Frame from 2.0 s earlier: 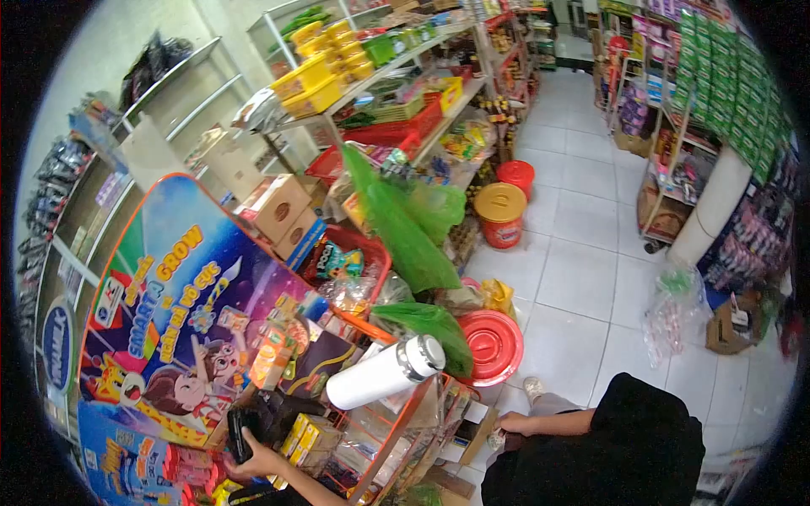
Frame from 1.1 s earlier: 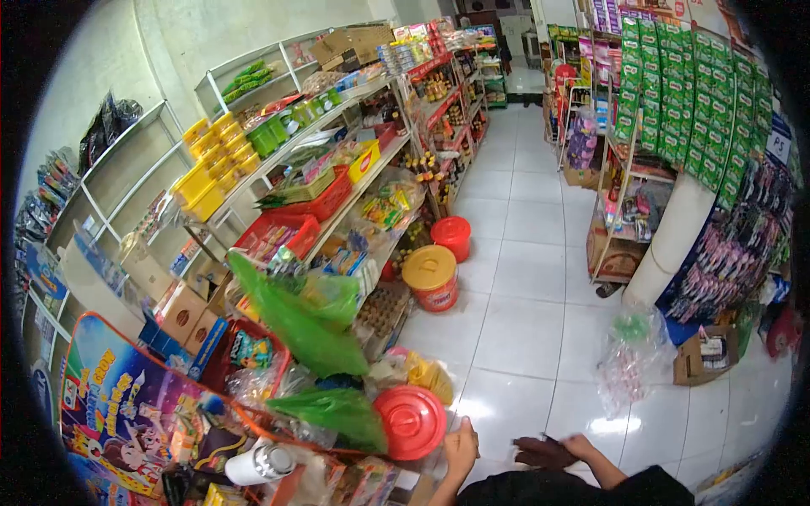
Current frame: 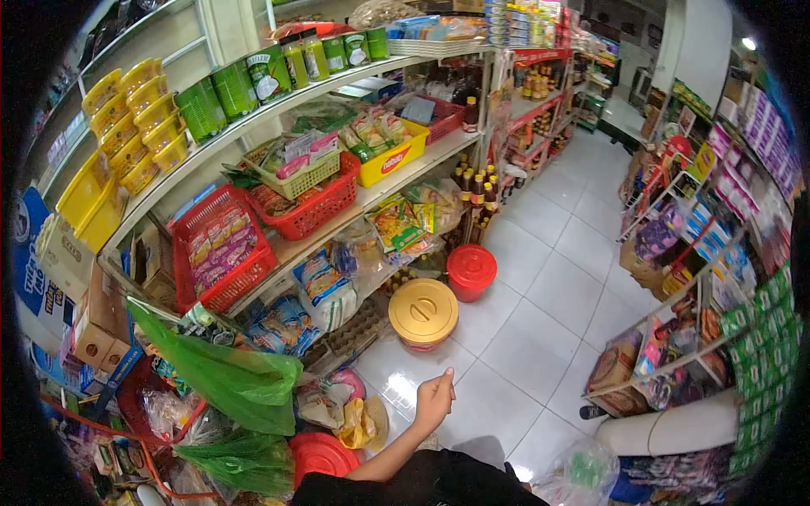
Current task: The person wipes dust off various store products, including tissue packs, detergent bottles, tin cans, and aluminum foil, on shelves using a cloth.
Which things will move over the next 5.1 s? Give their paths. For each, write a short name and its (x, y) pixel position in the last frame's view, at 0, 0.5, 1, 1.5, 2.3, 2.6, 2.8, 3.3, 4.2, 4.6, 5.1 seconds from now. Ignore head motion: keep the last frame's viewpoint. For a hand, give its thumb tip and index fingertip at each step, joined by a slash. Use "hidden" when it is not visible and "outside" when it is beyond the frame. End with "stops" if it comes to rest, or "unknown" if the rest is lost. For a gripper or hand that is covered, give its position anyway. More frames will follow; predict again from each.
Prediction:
brown cloth: hidden hidden (481, 236) (452, 143) (458, 131) (472, 170) (559, 288) (611, 350) (509, 386) outside outside
left hand: (450, 371)/(452, 400) (473, 275)/(475, 294) (431, 254)/(436, 267) (342, 190)/(339, 195) (315, 197)/(312, 202) (453, 150)/(437, 150) (551, 173)/(549, 176) (662, 282)/(660, 282) (605, 414)/(604, 409) (611, 491)/(608, 488) (580, 392)/(575, 384)
right hand: (510, 424)/(512, 422) (534, 361)/(535, 361) (481, 218)/(473, 227) (446, 142)/(452, 142) (456, 134)/(457, 137) (477, 191)/(477, 190) (555, 286)/(556, 288) (624, 351)/(615, 359) (508, 398)/(503, 393) outside (591, 505)/outside

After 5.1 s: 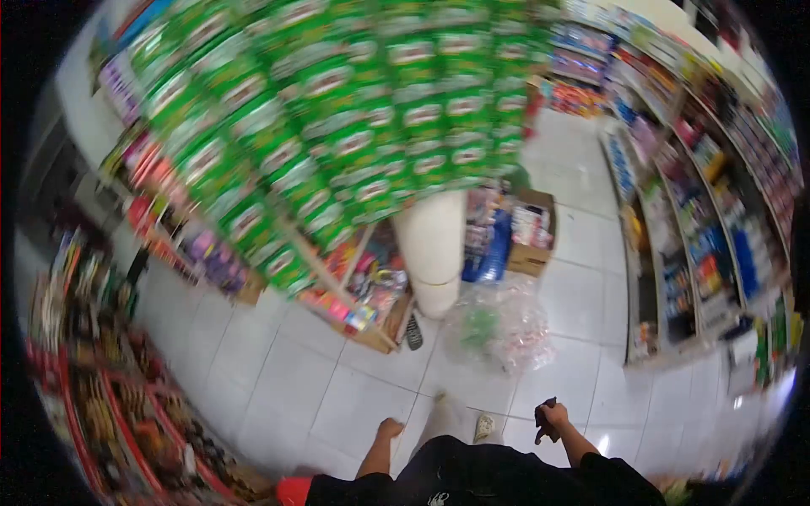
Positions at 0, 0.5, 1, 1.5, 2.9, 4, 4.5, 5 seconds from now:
brown cloth: (545, 421) (355, 424) (279, 375) (250, 305) (326, 158) (392, 93) (404, 87) (408, 90)
left hand: (402, 426)/(394, 428) (330, 490)/(331, 494) (258, 439)/(258, 440) (217, 314)/(226, 311) (311, 160)/(316, 164) (370, 92)/(372, 95) (391, 80)/(391, 84) (412, 78)/(412, 80)
right hand: (542, 407)/(543, 412) (347, 427)/(364, 427) (271, 377)/(284, 376) (246, 306)/(249, 302) (323, 154)/(326, 161) (392, 90)/(396, 95) (406, 84)/(406, 90) (412, 87)/(410, 93)

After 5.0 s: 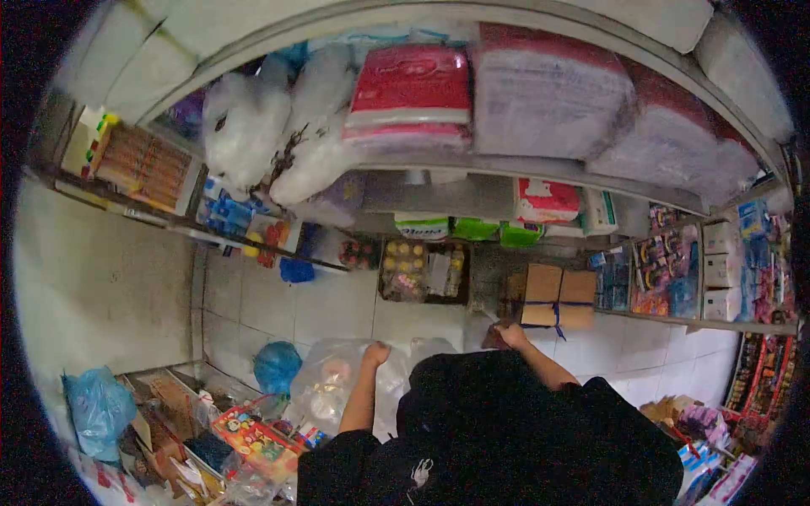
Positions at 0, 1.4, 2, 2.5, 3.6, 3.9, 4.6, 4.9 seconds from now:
brown cloth: (497, 336) (528, 315) (521, 310) (509, 301) (476, 330) (501, 249) (511, 294) (502, 369)
white and green tissue multipack: (447, 176) (496, 244) (528, 286) (474, 282) (482, 271) (498, 319) (492, 339) (497, 323)
left hand: (388, 349)/(383, 349) (476, 228)/(474, 223) (520, 282)/(498, 245) (458, 267)/(472, 267) (447, 278)/(467, 276) (458, 281)/(476, 280) (453, 294)/(480, 284) (453, 297)/(481, 287)
right hand: (494, 328)/(504, 330) (540, 303)/(528, 305) (542, 266)/(516, 265) (509, 336)/(511, 297) (499, 358)/(504, 339) (505, 278)/(520, 265) (522, 325)/(536, 305) (520, 381)/(526, 366)

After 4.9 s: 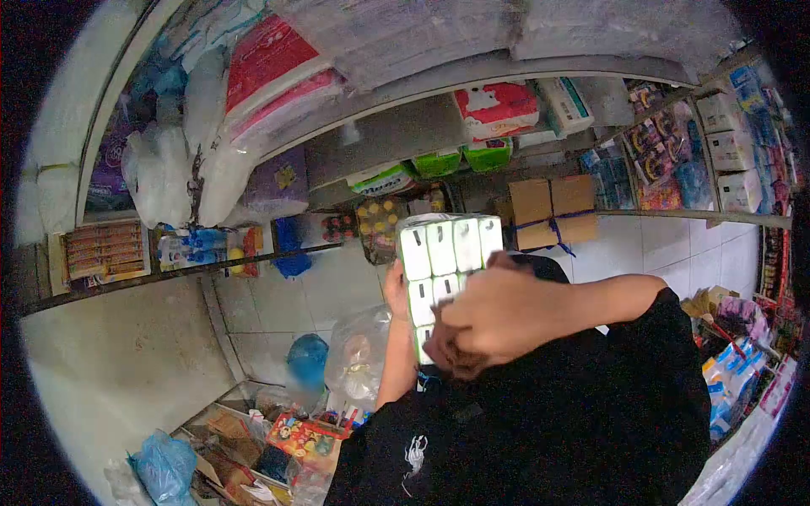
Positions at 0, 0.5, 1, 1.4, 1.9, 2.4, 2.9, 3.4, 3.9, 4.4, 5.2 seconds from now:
brown cloth: (453, 347) (483, 327) (461, 248) (458, 242) (447, 276) (447, 318) (449, 305) (435, 335) (429, 261) (382, 190) (419, 241)
white and green tissue multipack: (451, 281) (450, 286) (448, 284) (439, 284) (433, 282) (435, 270) (438, 267) (422, 269) (392, 252) (373, 276) (381, 261)
left hand: (393, 263)/(424, 241) (394, 266)/(430, 238) (392, 261)/(428, 227) (389, 249)/(418, 220) (396, 253)/(424, 224) (403, 253)/(431, 224) (401, 258)/(428, 228) (375, 262)/(398, 233) (349, 243)/(386, 218) (329, 247)/(364, 223) (335, 340)/(340, 344)
right hand: (482, 357)/(485, 337) (500, 339)/(509, 320) (476, 279)/(490, 257) (476, 274)/(491, 249) (487, 298)/(493, 286) (485, 330)/(492, 320) (461, 334)/(480, 312) (450, 356)/(469, 333) (421, 290)/(434, 256) (367, 209)/(377, 190) (398, 264)/(409, 254)

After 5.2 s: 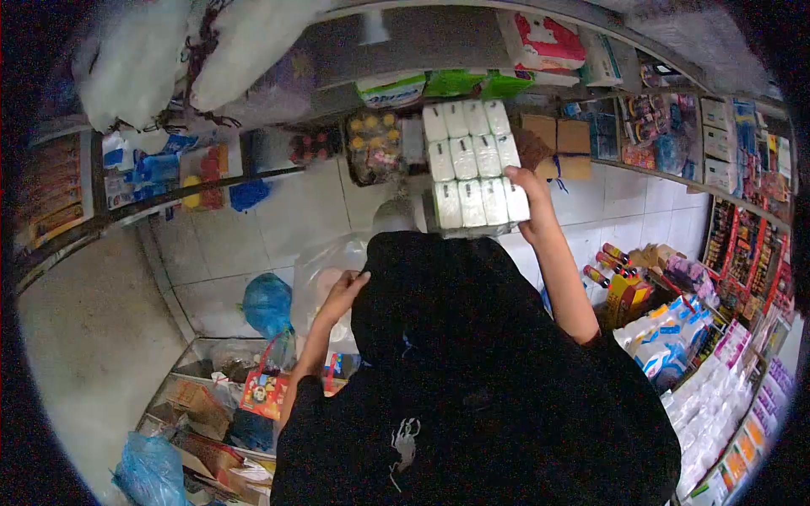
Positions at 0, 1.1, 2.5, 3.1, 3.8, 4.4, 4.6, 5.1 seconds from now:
brown cloth: (532, 149) (535, 155) (491, 163) (469, 171) (462, 210) (455, 210) (461, 158) (458, 184)
white and green tissue multipack: (475, 167) (480, 174) (436, 239) (411, 212) (380, 199) (373, 228) (389, 265) (384, 281)
left hand: (363, 272)/(362, 278) (362, 259)/(356, 254) (412, 211)/(411, 181) (373, 200)/(391, 187) (344, 191)/(372, 175) (320, 219)/(343, 203) (337, 242)/(363, 225) (342, 266)/(349, 241)
right hand: (510, 171)/(505, 163) (513, 178)/(517, 161) (477, 196)/(493, 164) (452, 204)/(462, 176) (458, 235)/(457, 205) (441, 249)/(450, 210) (442, 212)/(450, 182) (432, 234)/(444, 202)

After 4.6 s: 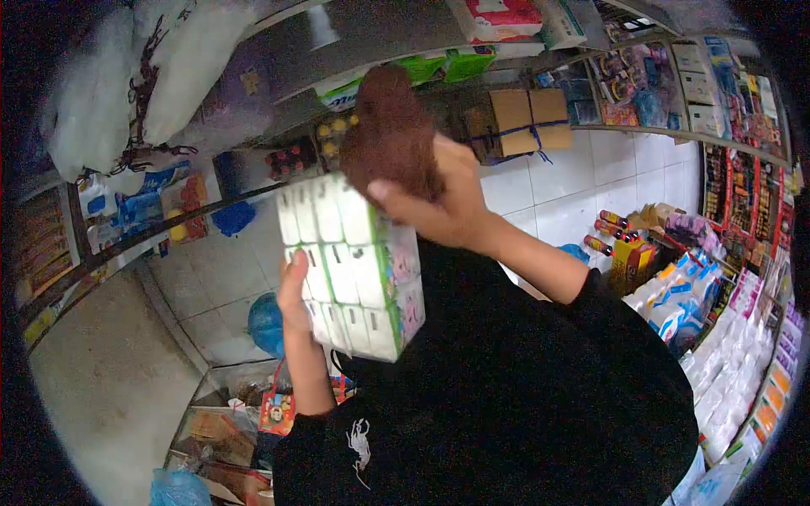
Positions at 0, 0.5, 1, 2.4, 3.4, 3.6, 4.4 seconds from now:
brown cloth: (390, 137) (387, 164) (416, 200) (400, 254) (588, 109) (614, 86) (584, 101)
white and green tissue multipack: (352, 266) (351, 283) (339, 275) (312, 261) (461, 144) (492, 100) (434, 21)
left hand: (293, 250)/(321, 229) (303, 274)/(312, 247) (290, 276)/(294, 242) (260, 314)/(287, 245) (415, 106)/(420, 94) (430, 59)/(480, 63) (456, 16)/outside
right hand: (378, 198)/(385, 165) (369, 225)/(376, 187) (392, 247)/(386, 199) (374, 310)/(368, 261) (562, 122)/(576, 108) (590, 101)/(598, 102) (582, 99)/(573, 103)

